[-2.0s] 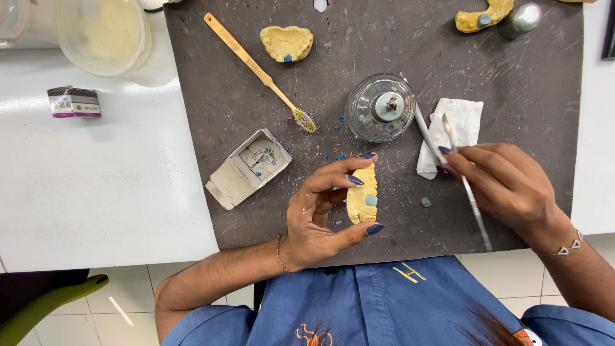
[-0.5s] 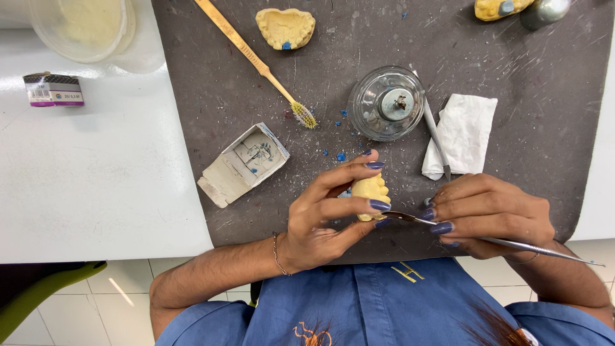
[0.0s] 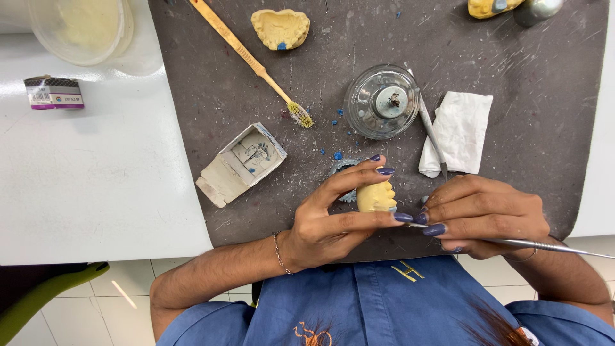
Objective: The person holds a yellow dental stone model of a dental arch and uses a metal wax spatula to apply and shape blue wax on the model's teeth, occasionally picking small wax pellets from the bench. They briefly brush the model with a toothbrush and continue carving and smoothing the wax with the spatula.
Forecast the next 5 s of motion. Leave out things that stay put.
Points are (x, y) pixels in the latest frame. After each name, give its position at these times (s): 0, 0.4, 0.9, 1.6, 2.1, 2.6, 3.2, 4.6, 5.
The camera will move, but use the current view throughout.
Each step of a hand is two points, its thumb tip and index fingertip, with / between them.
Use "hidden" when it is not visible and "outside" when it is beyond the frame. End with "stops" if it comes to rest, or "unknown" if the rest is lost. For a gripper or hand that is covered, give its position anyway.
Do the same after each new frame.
metal wax spatula: (504, 241) (491, 227) (542, 112) (549, 111) (528, 197) (462, 188) (513, 216) (506, 205) (502, 239)
left hand: (383, 224)/(392, 218) (386, 225)/(388, 204) (380, 220)/(376, 183) (379, 225)/(370, 185) (380, 224)/(371, 184) (382, 223)/(374, 183) (380, 222)/(369, 183) (377, 221)/(363, 176) (378, 226)/(362, 177)
right hand: (442, 242)/(443, 225) (438, 228)/(445, 218) (494, 123)/(504, 115) (506, 109)/(521, 104) (500, 157)/(513, 155) (459, 196)/(462, 167) (490, 195)/(509, 194) (445, 213)/(457, 198) (434, 234)/(453, 224)

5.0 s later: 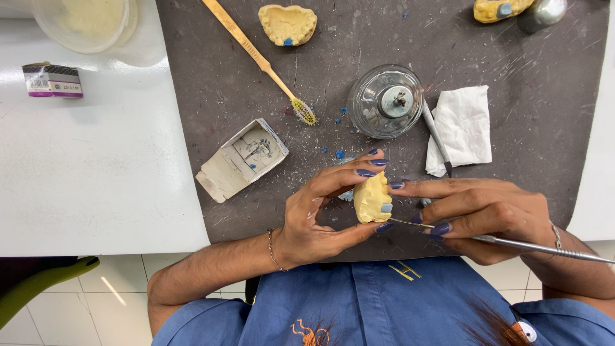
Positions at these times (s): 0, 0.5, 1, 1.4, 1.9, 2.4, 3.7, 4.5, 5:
metal wax spatula: (500, 241) (498, 237) (500, 233) (496, 238) (499, 231) (497, 230) (484, 223) stops
left hand: (376, 226)/(363, 176) (378, 227)/(367, 179) (379, 230)/(366, 185) (378, 226)/(366, 186) (377, 222)/(367, 187) (377, 222)/(367, 187) (350, 188)/(384, 166) (357, 197)/(386, 175) (358, 198)/(386, 177)
right hand: (432, 235)/(452, 226) (433, 231)/(451, 223) (431, 230)/(444, 219) (430, 230)/(445, 225) (431, 224)/(442, 219) (432, 224)/(442, 221) (436, 211)/(433, 200) (430, 210)/(426, 197) (431, 213)/(427, 200)

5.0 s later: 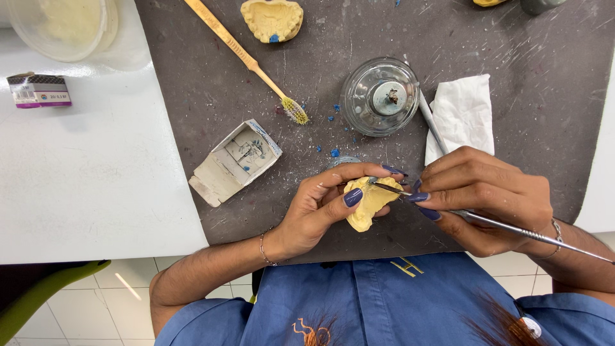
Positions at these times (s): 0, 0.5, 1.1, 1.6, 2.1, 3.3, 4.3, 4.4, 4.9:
yellow dental model with gray-blue wax tooth: (370, 200) (369, 201) (341, 192) (351, 203) (361, 212) (364, 217) stops
metal wax spatula: (490, 222) (491, 220) (483, 204) (516, 162) (503, 221) (502, 229) (497, 225) (500, 228) (498, 223)
left hand: (355, 198)/(385, 173) (355, 197)/(385, 173) (305, 177)/(360, 162) (308, 186)/(371, 163) (329, 208)/(367, 185) (342, 224)/(369, 194) stops
right hand: (432, 209)/(427, 197) (433, 205)/(427, 194) (427, 222)/(417, 214) (459, 183)/(457, 175) (431, 222)/(439, 213) (427, 226)/(434, 221) (424, 221)/(434, 215) (426, 224)/(436, 219) (427, 219)/(436, 215)

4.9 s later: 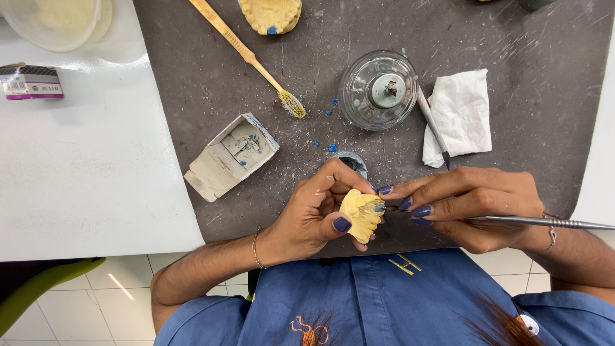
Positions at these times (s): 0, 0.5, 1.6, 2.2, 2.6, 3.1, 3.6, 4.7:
metal wax spatula: (495, 218) (497, 222) (499, 226) (498, 226) (496, 226) (497, 231) (493, 225) (493, 221)
right hand: (424, 215)/(433, 210) (421, 220)/(430, 212) (420, 225)/(429, 216) (418, 223)/(427, 216) (416, 221)/(423, 212) (414, 225)/(422, 216) (419, 223)/(429, 214) (423, 218)/(431, 211)

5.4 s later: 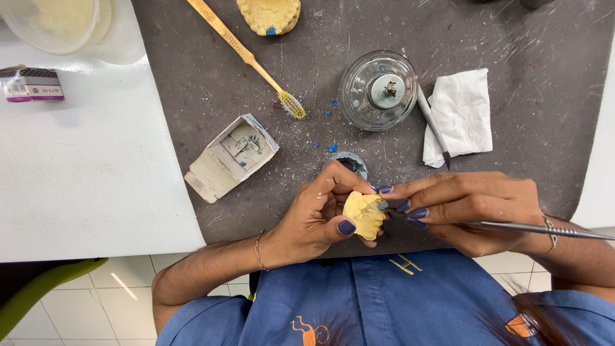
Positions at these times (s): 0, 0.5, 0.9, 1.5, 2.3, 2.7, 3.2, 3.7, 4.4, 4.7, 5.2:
yellow dental model with gray-blue wax tooth: (365, 213) (374, 197) (374, 206) (374, 209) (374, 210) (372, 206) (372, 203) (370, 197) stops
metal wax spatula: (500, 225) (530, 188) (522, 223) (501, 235) (502, 234) (501, 234) (497, 229) (501, 211) (490, 225) stops
left hand: (346, 222)/(368, 193) (362, 228)/(388, 179) (371, 229)/(382, 186) (366, 215)/(393, 196) (370, 221)/(394, 197) (372, 216)/(394, 195) (375, 216)/(391, 186) (378, 210)/(370, 178) (374, 208)/(371, 186) stops
right hand: (421, 220)/(430, 213) (512, 198)/(508, 180) (441, 224)/(459, 208) (424, 234)/(423, 227) (425, 236)/(427, 225) (420, 233)/(420, 220) (414, 225)/(427, 211) (422, 205)/(435, 193) (410, 215)/(410, 212) (409, 216)/(415, 210) (409, 213)/(418, 208)

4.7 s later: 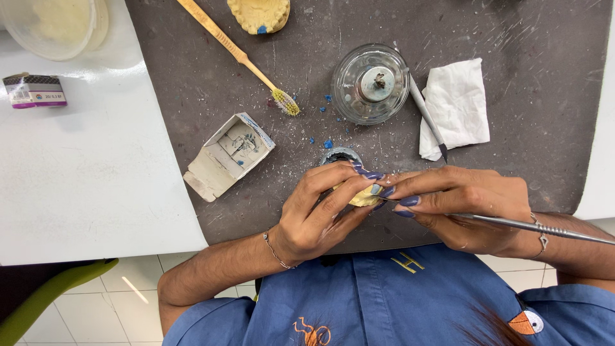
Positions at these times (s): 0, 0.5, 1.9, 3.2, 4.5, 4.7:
yellow dental model with gray-blue wax tooth: (364, 195) (364, 197) (366, 199) (372, 180) (368, 187) (369, 187)
metal wax spatula: (490, 219) (490, 218) (495, 222) (522, 208) (487, 223) (491, 216)
left hand: (371, 204)/(366, 180) (372, 205)/(367, 181) (372, 209)/(368, 184) (365, 198)/(362, 170) (363, 206)/(350, 173) (363, 205)/(351, 174)
right hand: (408, 211)/(413, 205) (408, 208)/(416, 202) (409, 215)/(419, 204) (463, 215)/(461, 199) (410, 211)/(421, 198) (408, 206)/(422, 194)

